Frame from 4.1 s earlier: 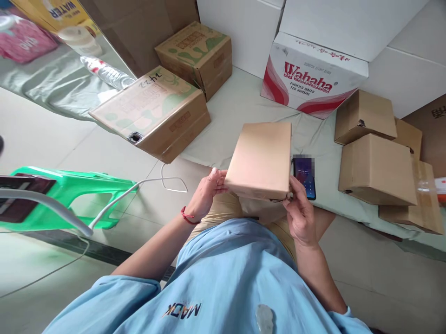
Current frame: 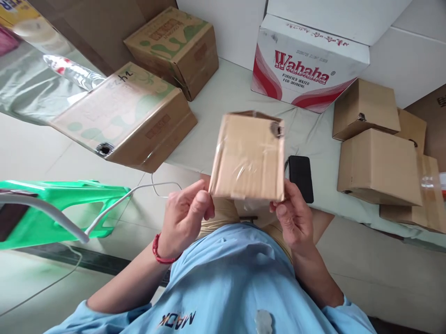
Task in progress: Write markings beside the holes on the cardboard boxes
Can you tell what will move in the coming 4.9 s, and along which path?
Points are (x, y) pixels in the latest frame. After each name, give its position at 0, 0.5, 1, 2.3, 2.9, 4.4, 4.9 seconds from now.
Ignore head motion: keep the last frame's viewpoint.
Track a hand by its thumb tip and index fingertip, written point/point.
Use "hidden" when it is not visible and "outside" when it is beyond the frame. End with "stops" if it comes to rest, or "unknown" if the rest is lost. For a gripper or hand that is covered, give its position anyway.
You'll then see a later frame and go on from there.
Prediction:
small plain cardboard box: (249, 158) (256, 162) (257, 158) (255, 160) (250, 161) (257, 156) (260, 158)
black and clear pen: (286, 165) hidden hidden (342, 133) (325, 131) hidden hidden
left hand: (210, 190)/(212, 210) (256, 200)/(263, 189) (289, 202)/(284, 174) (273, 198)/(280, 168) (267, 198)/(278, 170) (270, 194)/(282, 167) (290, 198)/(287, 174)
right hand: (277, 206)/(277, 177) (288, 181)/(282, 175) (275, 163)/(274, 166) (308, 124)/(313, 135) (285, 122)/(281, 133) (288, 168)/(294, 165) (293, 186)/(311, 179)

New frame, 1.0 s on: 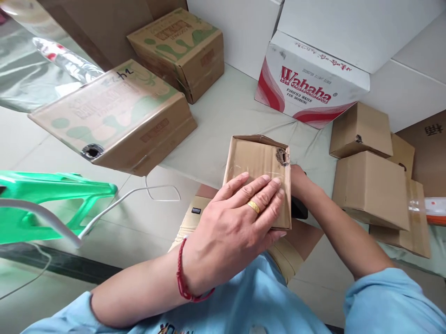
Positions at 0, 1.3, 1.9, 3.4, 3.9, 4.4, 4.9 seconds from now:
black and clear pen: hidden (346, 166) (329, 163) hidden hidden hidden hidden
black smartphone: (299, 206) (299, 206) (299, 206) (299, 206) (304, 192) (305, 205) hidden
left hand: (288, 229)/(284, 197) (271, 221)/(281, 190) (265, 222)/(278, 193) (268, 216)/(282, 189) (288, 222)/(287, 196) (286, 231)/(283, 203) (284, 231)/(289, 184)
right hand: (272, 175)/(271, 178) (314, 154)/(317, 164) (291, 148)/(285, 157) (284, 182)/(291, 179) (288, 200)/(305, 194) (290, 209)/(306, 202) (284, 238)/(339, 207)

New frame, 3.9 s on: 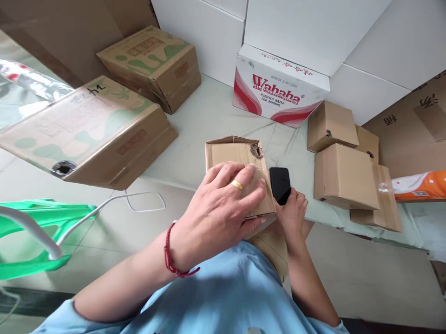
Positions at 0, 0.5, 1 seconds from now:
black smartphone: (280, 185) (280, 195) hidden
left hand: (266, 213)/(263, 189) (263, 221)/(260, 196) (263, 222)/(263, 178)
right hand: (274, 196)/(290, 189) (276, 204)/(291, 196) (260, 227)/(304, 191)

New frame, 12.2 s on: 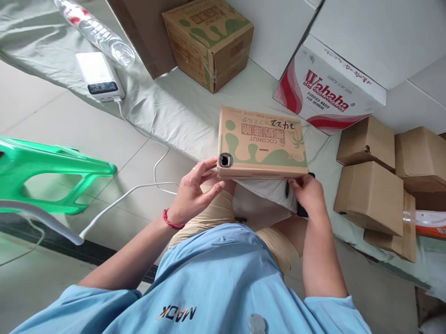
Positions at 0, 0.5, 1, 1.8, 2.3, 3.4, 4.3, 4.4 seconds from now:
green-printed coconut box marked 2422: (263, 144) (270, 151) (275, 151) (273, 147) stops
black and clear pen: (287, 189) (287, 188) (361, 198) (289, 159) (287, 160) (280, 160) (287, 157) (285, 159)
left hand: (227, 185)/(223, 164) (236, 181)/(240, 177) (272, 135)/(273, 131) (270, 135)/(273, 127) stops
right hand: (292, 179)/(293, 178) (288, 184)/(290, 188) (336, 192)/(339, 190) (266, 172)/(269, 178) (264, 173)/(268, 179) (254, 166)/(253, 172) stops

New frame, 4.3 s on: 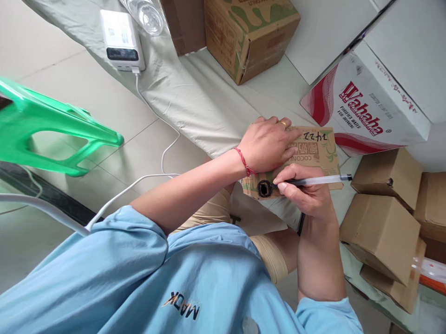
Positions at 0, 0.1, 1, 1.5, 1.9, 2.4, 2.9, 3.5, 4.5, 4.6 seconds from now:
green-printed coconut box marked 2422: (293, 161) (292, 162) (292, 162) (292, 161) (292, 162) (292, 162) (297, 162) (299, 175) (305, 184) (305, 185)
black and clear pen: (312, 181) (309, 182) (304, 185) (304, 187) (320, 182) (333, 222) (291, 198) hidden hidden hidden
black smartphone: (301, 224) (301, 224) (301, 224) (301, 224) (301, 224) (301, 224) (317, 212) (316, 215) (350, 286) (344, 281)
left hand: (293, 147)/(297, 135) (293, 147)/(297, 135) (293, 147)/(297, 134) (293, 147)/(297, 134) (294, 148)/(298, 134) (294, 147)/(298, 134) (293, 147)/(296, 131) (273, 197)/(283, 162) (267, 218)/(285, 202) (267, 218)/(285, 203)
right hand: (278, 184)/(275, 189) (276, 183)/(272, 187) (270, 187)/(268, 193) (271, 193)/(270, 198) (284, 182)/(281, 186) (322, 222)/(315, 223) (305, 206)/(309, 205) (299, 222)/(320, 222) (309, 280)/(351, 269) (303, 278)/(346, 267)

